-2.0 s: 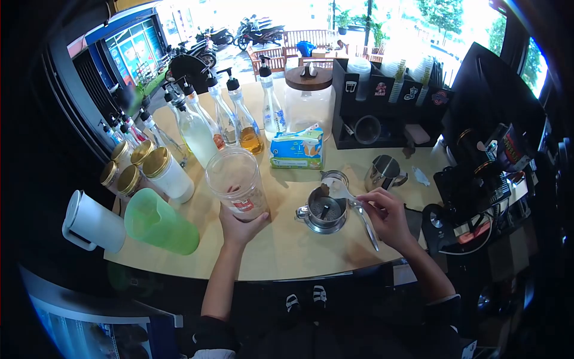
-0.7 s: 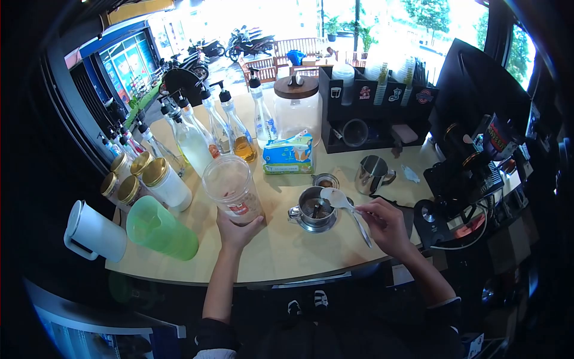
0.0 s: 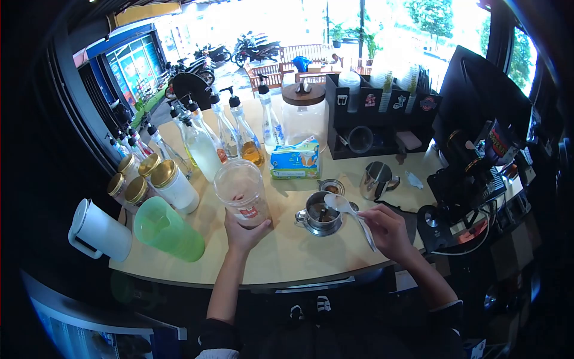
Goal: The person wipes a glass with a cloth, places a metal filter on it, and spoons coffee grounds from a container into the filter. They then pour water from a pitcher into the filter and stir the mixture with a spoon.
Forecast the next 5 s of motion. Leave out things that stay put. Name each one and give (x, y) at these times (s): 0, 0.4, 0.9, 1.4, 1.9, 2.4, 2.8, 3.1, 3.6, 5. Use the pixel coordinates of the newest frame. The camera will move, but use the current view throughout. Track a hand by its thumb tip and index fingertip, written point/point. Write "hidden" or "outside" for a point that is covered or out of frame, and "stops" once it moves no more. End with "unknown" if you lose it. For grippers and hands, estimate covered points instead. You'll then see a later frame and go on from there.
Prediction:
white plastic spoon: (348, 207) (269, 174) hidden hidden hidden hidden hidden hidden hidden hidden
small steel pitcher: (377, 180) (377, 180) (377, 180) (377, 180) (378, 184) (367, 186) (351, 185) (345, 185) (347, 187) (345, 177)
left hand: (268, 220)/(240, 195) (269, 221)/(237, 196) (260, 217)/(235, 196) (297, 202)/(292, 184) (320, 225)/(311, 187) (329, 232)/(325, 197) (328, 231)/(322, 197) unknown
right hand: (367, 218)/(360, 210) (305, 179)/(290, 172) (291, 168)/(283, 159) (394, 167)/(393, 166) (391, 181)/(390, 188) (384, 175)/(386, 180) (360, 171)/(368, 173) (348, 173)/(363, 171) (349, 174)/(362, 174) (346, 165)/(358, 164)

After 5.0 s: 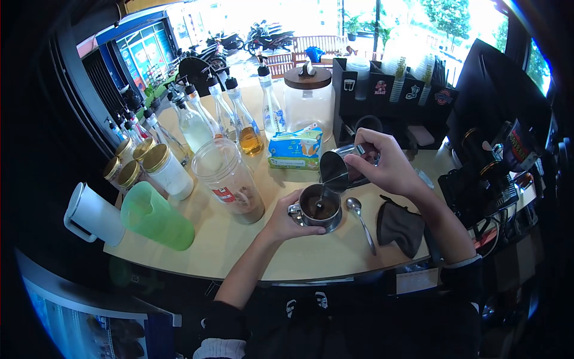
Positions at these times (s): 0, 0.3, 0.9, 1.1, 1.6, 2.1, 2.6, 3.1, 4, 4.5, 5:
small steel pitcher: (343, 169) (340, 170) (375, 169) (378, 173) stops
metal spoon: (364, 226) (364, 226) (364, 226) (364, 226) (364, 226) (365, 226) (388, 189) (338, 209) (340, 202) (334, 215) (337, 211)
right hand: (346, 155)/(361, 155) (341, 155)/(357, 154) (385, 150)/(393, 156) (392, 157)/(398, 164) (400, 169)/(402, 172) (372, 230)/(366, 230) (390, 190)/(386, 188) (334, 213)/(328, 205) (336, 204)/(332, 199) (333, 218)/(331, 212) (334, 215)/(331, 207)

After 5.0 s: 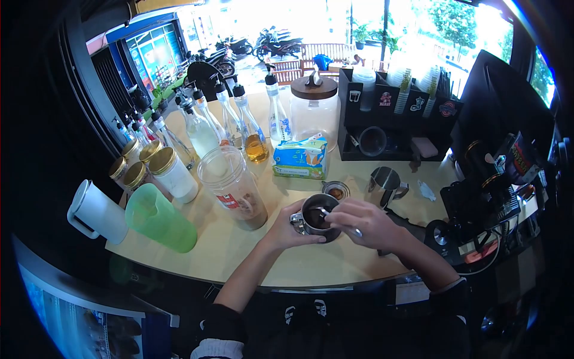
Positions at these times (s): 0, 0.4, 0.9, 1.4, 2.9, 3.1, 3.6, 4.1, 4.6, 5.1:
metal spoon: (337, 222) (345, 218) (344, 208) (341, 211) (348, 228) (346, 231) (353, 218) (363, 215) (357, 222) (368, 219)
right hand: (335, 225)/(332, 217) (339, 223)/(336, 216) (336, 214)/(335, 209) (339, 217)/(339, 211) (351, 243)/(347, 231) (354, 239)/(348, 229) (362, 227)/(354, 222) (369, 221)/(363, 218) (365, 226)/(359, 218) (378, 209)/(360, 215)

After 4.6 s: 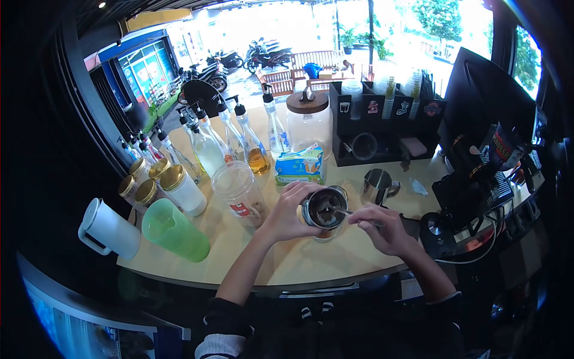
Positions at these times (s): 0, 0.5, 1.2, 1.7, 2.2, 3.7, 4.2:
metal spoon: (352, 215) (359, 210) (349, 210) (347, 207) (336, 202) (337, 212) (335, 216)
left hand: (324, 228)/(325, 187) (318, 233)/(330, 195) (316, 237)/(328, 195) (319, 237)/(334, 196) (317, 236)/(328, 195) (321, 230)/(318, 187) (322, 230)/(316, 187)
right hand: (360, 220)/(354, 213) (369, 203)/(355, 210) (352, 207)/(348, 209) (349, 204)/(345, 206) (332, 206)/(336, 207) (347, 230)/(338, 220) (346, 240)/(333, 231)

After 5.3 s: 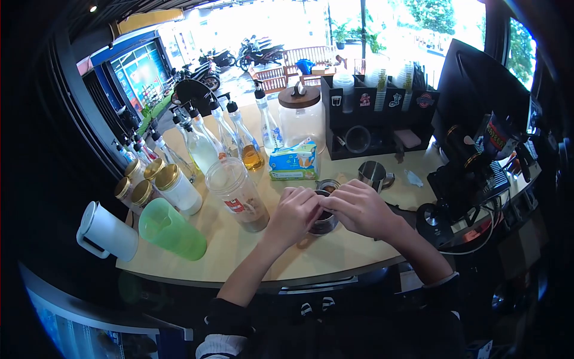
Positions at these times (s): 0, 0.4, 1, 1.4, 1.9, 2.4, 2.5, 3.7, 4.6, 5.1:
small steel pitcher: (371, 174) (371, 180) (366, 177) (345, 181) (334, 188) (336, 189) (336, 189) (338, 188) (333, 180) (339, 179)
metal spoon: (319, 201) (304, 196) (293, 199) (290, 201) (293, 204) (294, 205) (294, 205) (298, 204) (289, 202) (292, 204)
left hand: (321, 208)/(323, 194) (308, 195)/(308, 191) (293, 194)/(293, 190) (295, 196)/(294, 192) (294, 198)/(294, 196) unknown
right hand: (332, 207)/(326, 202) (390, 173)/(391, 171) (381, 164)/(386, 169) (357, 168)/(367, 167) (344, 177)/(355, 173) (341, 182)/(352, 177) (341, 182)/(352, 177) (340, 183)/(353, 175) (337, 173)/(347, 167) (341, 172)/(353, 165)

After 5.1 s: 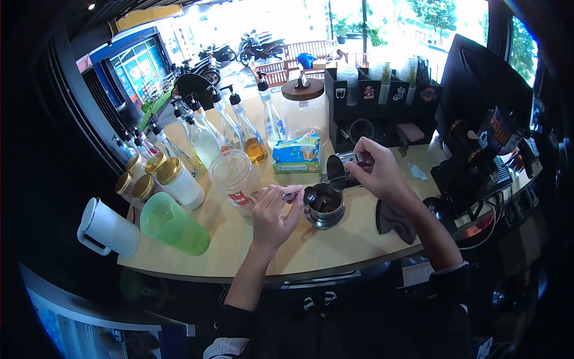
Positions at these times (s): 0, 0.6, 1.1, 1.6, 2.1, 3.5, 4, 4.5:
small steel pitcher: (346, 171) (347, 177) (343, 181) (355, 180) (345, 175) (365, 181) (369, 176) (369, 176)
metal spoon: (298, 196) (300, 195) (302, 196) hidden hidden (309, 197) (329, 199) (333, 203)
right hand: (348, 164)/(360, 157) (350, 169)/(362, 162) (345, 177)/(359, 167) (359, 175)/(370, 168) (349, 168)/(360, 161) (383, 173)/(385, 175) (346, 208)/(334, 197) (342, 217)/(336, 210)

